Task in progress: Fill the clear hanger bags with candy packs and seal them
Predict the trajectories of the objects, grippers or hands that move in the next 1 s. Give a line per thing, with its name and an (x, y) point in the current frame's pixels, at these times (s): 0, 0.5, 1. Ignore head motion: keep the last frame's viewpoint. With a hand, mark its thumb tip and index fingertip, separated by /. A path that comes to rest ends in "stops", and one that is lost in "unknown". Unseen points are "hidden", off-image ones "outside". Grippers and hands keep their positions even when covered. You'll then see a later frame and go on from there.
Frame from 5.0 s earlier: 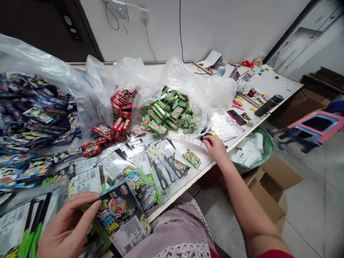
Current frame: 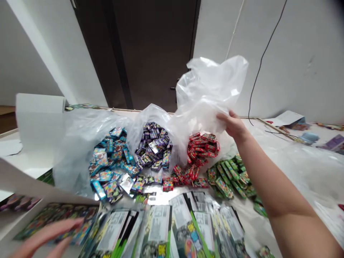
large clear plastic bag: (207, 104) (178, 90) (149, 90)
pile of red candy packs: (199, 156) (193, 165) (195, 195)
right hand: (216, 116)/(217, 111) (204, 119)/(202, 107) (226, 120)/(219, 108)

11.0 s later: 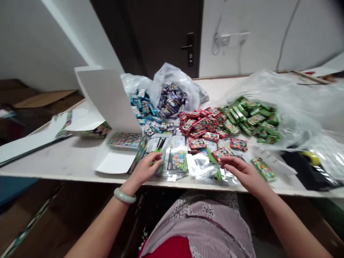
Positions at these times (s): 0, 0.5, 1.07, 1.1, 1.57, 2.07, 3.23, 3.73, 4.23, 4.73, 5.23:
clear hanger bag with printed card: (176, 158) (176, 158) (176, 158) (176, 158) (176, 158) (180, 150) hidden hidden (203, 160) (204, 168) (202, 167)
pile of red candy packs: (203, 125) (203, 123) (198, 119) (197, 120) (202, 115) stops
left hand: (162, 161)/(164, 156) (177, 171)/(180, 157) (175, 170)/(179, 157) (175, 170)/(179, 157) (179, 174)/(182, 159) (173, 143)/(175, 139) unknown
right hand: (224, 165)/(219, 161) (191, 141)/(187, 134) (194, 107)/(194, 102) (194, 106)/(194, 102) (177, 147)/(176, 137) (185, 132)/(186, 131) unknown

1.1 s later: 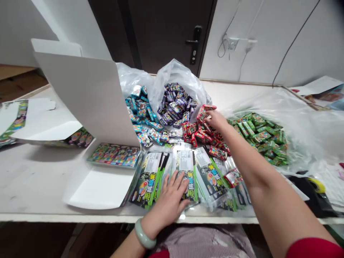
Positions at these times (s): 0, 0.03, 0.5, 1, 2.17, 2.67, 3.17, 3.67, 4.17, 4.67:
clear hanger bag with printed card: (185, 176) (185, 176) (185, 176) (195, 180) hidden hidden (225, 197) (228, 209) (229, 211) (229, 214)
pile of red candy packs: (204, 133) (203, 134) (216, 133) stops
left hand: (184, 203)/(189, 184) (185, 203)/(189, 184) (191, 210)/(194, 189) (189, 174)/(189, 166) unknown
right hand: (204, 120)/(204, 115) (204, 120)/(204, 114) (184, 169)/(182, 155) (204, 159)/(204, 157) unknown

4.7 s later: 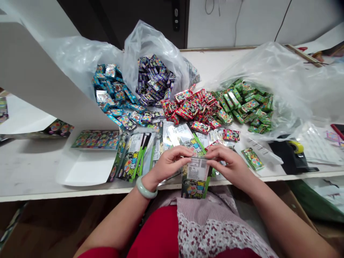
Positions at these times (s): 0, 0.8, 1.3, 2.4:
clear hanger bag with printed card: (196, 177) (201, 173) stops
left hand: (192, 159)/(193, 159) (196, 153)/(193, 152) (197, 152)/(194, 151) (197, 151)/(195, 150)
right hand: (208, 161)/(206, 161) (234, 155)/(233, 145) (273, 145)/(271, 143) (300, 144)/(295, 144)

